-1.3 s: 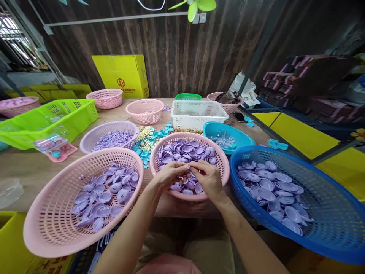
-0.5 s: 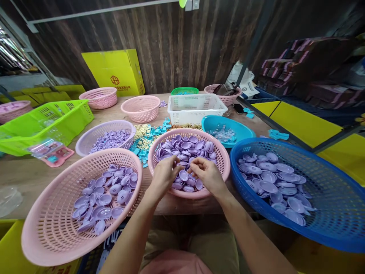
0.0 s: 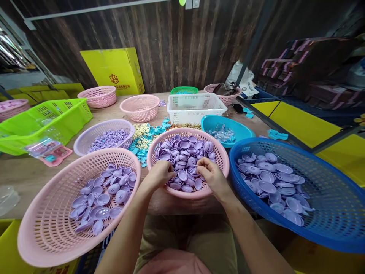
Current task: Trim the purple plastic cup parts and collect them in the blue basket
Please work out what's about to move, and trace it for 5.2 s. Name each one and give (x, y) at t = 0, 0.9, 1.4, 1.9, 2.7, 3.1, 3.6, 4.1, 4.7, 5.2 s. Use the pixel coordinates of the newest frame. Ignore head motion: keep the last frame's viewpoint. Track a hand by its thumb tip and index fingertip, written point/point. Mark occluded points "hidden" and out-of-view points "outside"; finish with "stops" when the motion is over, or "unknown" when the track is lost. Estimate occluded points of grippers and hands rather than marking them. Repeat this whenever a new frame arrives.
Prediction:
purple plastic cup part: (171, 170) (188, 170) (190, 170) (190, 172) hidden hidden hidden hidden hidden hidden
purple plastic cup part: hidden hidden hidden hidden hidden hidden (205, 174) (210, 175) (244, 160) hidden
left hand: (174, 175)/(173, 178) (190, 168)/(193, 168) (188, 171)/(194, 169) (188, 173)/(191, 173) (151, 166)/(152, 162) (172, 168)/(173, 168) (184, 176)/(183, 175) (197, 175)/(199, 179) (164, 159)/(166, 162) (157, 151)/(159, 156)
right hand: (196, 167)/(198, 169) (195, 171)/(192, 172) (196, 172)/(194, 176) (195, 172)/(194, 180) (189, 177)/(184, 178) (194, 171)/(195, 175) (206, 176)/(205, 178) (211, 176)/(206, 170) (236, 161)/(237, 155) (182, 172)/(178, 179)

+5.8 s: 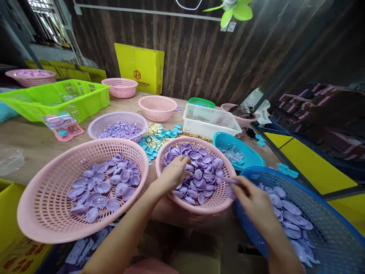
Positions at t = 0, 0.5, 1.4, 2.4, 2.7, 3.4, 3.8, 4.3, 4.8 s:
left hand: (188, 172)/(191, 168) (181, 165)/(181, 166) (194, 174)/(197, 170) (191, 180)/(199, 176) (190, 181)/(200, 179) (201, 181)/(205, 177) (201, 181)/(204, 184) (197, 182)/(201, 177) (195, 178)/(201, 175)
right hand: (233, 185)/(228, 182) (194, 188)/(189, 187) (200, 186)/(197, 189) (195, 185)/(193, 187) (194, 186)/(194, 191) (202, 178)/(204, 176) (202, 178)/(204, 180) (205, 183)/(202, 187) (205, 183)/(201, 181)

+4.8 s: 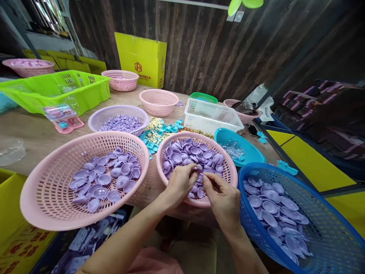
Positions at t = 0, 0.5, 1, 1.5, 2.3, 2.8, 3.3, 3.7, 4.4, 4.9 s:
purple plastic cup part: (197, 169) (199, 174) (197, 180) hidden hidden hidden hidden hidden hidden hidden
purple plastic cup part: hidden hidden hidden hidden (200, 171) (202, 176) (285, 199) hidden hidden hidden
left hand: (195, 172)/(202, 170) (196, 175)/(199, 178) (194, 180)/(194, 182) (131, 162)/(127, 149) (180, 154)/(182, 155) (193, 166)/(195, 167) (172, 154)/(172, 152) (169, 150)/(171, 149) (180, 163)/(185, 167) (191, 173)/(191, 180)
right hand: (206, 178)/(202, 175) (204, 177)/(200, 178) (199, 179)/(195, 182) (200, 180)/(195, 176) (206, 170)/(201, 172) (206, 176)/(201, 176) (270, 186)/(272, 191) (196, 172)/(192, 169) (198, 169)/(197, 175) (200, 173)/(198, 169)

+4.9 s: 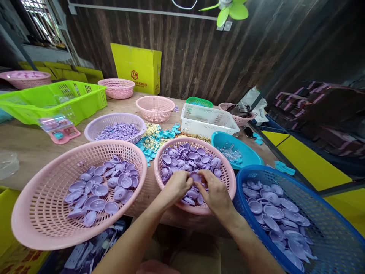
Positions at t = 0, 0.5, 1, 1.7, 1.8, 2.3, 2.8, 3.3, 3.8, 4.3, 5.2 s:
purple plastic cup part: hidden hidden hidden (196, 174) (197, 175) (198, 175) (199, 176) (199, 181) (196, 185) (139, 157) hidden
left hand: (190, 179)/(189, 186) (189, 178)/(188, 188) (189, 180)/(186, 186) (189, 175)/(194, 177) (193, 174)/(193, 180) (195, 178)/(199, 182) (194, 178)/(199, 181) (195, 180)/(197, 181) (191, 186)/(193, 190) (133, 155)/(138, 160) (166, 181)/(167, 178)
right hand: (198, 179)/(196, 175) (198, 183)/(192, 185) (191, 188)/(188, 189) (207, 174)/(206, 177) (209, 175)/(208, 175) (205, 179)/(203, 180) (206, 181)/(203, 184) (205, 181)/(202, 186) (201, 185)/(196, 190) (201, 187)/(197, 187) (192, 186)/(186, 188)

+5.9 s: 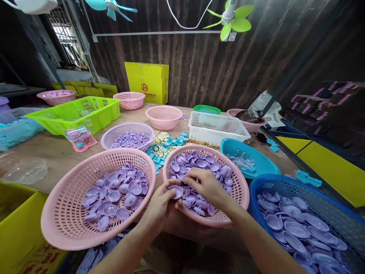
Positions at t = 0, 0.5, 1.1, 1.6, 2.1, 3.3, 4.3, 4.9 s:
purple plastic cup part: (175, 192) (177, 203) (172, 211) (176, 216) (222, 225) hidden hidden hidden
purple plastic cup part: hidden hidden hidden hidden hidden hidden (211, 178) (225, 188)
left hand: (181, 188)/(181, 182) (181, 195)/(182, 192) (173, 203)/(178, 199) (180, 213)/(184, 202) (226, 210)/(226, 203) unknown
right hand: (184, 178)/(183, 184) (181, 167)/(180, 170) (182, 176)/(179, 174) (195, 177)/(191, 177) (227, 216)/(220, 217) (242, 214)/(235, 212) (215, 180)/(208, 177) (223, 182)/(218, 179)

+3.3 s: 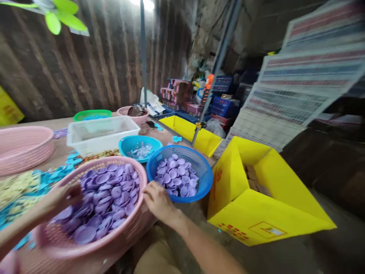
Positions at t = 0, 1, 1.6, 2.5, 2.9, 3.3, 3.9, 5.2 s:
purple plastic cup part: hidden (122, 182) (128, 185) (175, 162) hidden hidden hidden hidden
right hand: (146, 193)/(143, 195) (125, 182)/(119, 184) (124, 182)/(121, 182) (169, 160)/(170, 156) (135, 176)/(134, 176) (140, 182)/(139, 184) (124, 192)/(123, 198) (95, 220)/(96, 224)

